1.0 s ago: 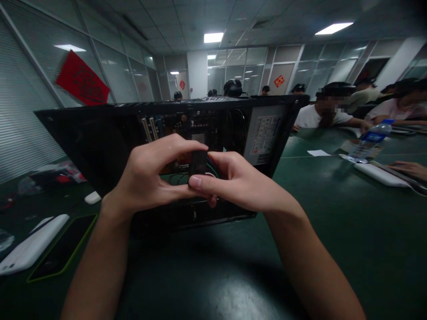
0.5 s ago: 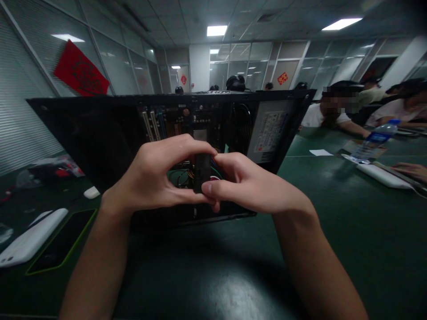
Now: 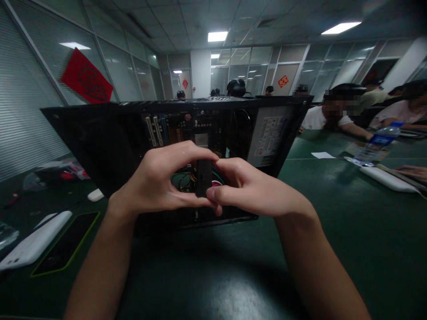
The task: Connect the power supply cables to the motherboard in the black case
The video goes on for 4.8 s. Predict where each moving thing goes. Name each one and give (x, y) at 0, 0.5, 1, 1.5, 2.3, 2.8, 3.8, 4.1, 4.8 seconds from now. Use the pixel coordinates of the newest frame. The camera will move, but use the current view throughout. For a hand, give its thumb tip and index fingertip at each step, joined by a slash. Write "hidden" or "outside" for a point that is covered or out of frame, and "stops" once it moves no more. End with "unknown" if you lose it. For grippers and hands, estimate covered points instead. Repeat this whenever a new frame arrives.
power connector with multicolored wires: (204, 178) (205, 174) (205, 170) (190, 166) (197, 165) (201, 165) (199, 173) stops
left hand: (216, 199)/(219, 164) (215, 188)/(217, 158) (213, 186)/(215, 158) (203, 188)/(200, 154) (198, 167)/(201, 156) (197, 165)/(199, 161) (193, 172)/(193, 173) stops
right hand: (204, 201)/(206, 195) (205, 192)/(204, 190) (205, 187)/(205, 187) (204, 163)/(194, 151) (202, 162)/(201, 162) (209, 161)/(205, 161) (210, 176)/(206, 173) stops

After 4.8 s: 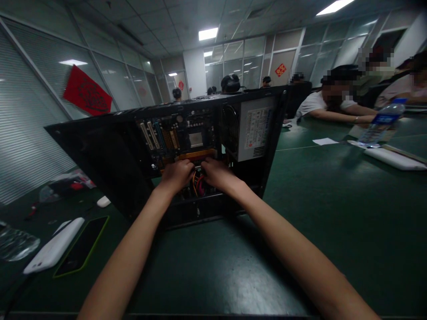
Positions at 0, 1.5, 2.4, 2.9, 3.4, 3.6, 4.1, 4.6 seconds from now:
right hand: (206, 175)/(203, 172) (203, 168)/(202, 168) (202, 169)/(202, 169) (202, 167)/(202, 167) (210, 170)/(209, 170) stops

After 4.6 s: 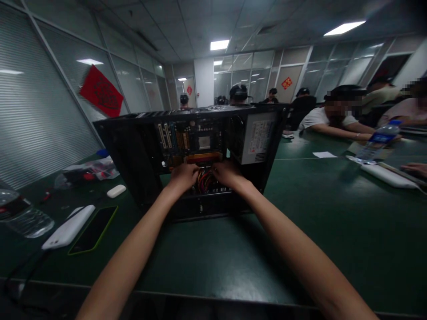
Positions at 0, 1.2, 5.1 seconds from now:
black computer case: (196, 163) (194, 158) (326, 155)
power connector with multicolored wires: (206, 172) (194, 169) (194, 169)
left hand: (197, 171)/(200, 170) (178, 199)/(170, 201) (317, 193)/(310, 185)
right hand: (214, 170)/(213, 171) (218, 195)/(226, 190) unknown

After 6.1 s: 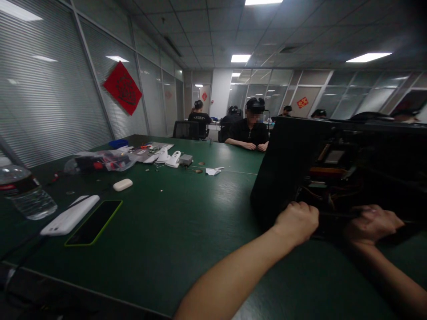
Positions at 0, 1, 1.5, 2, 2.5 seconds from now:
black computer case: (334, 180) (220, 170) (203, 169) stops
left hand: (309, 216)/(304, 213) (188, 199)/(186, 196) (182, 195)/(177, 196) (181, 191)/(177, 196) (188, 183)/(183, 185)
right hand: (368, 199)/(350, 212) (221, 200)/(221, 200) (212, 205)/(210, 196) stops

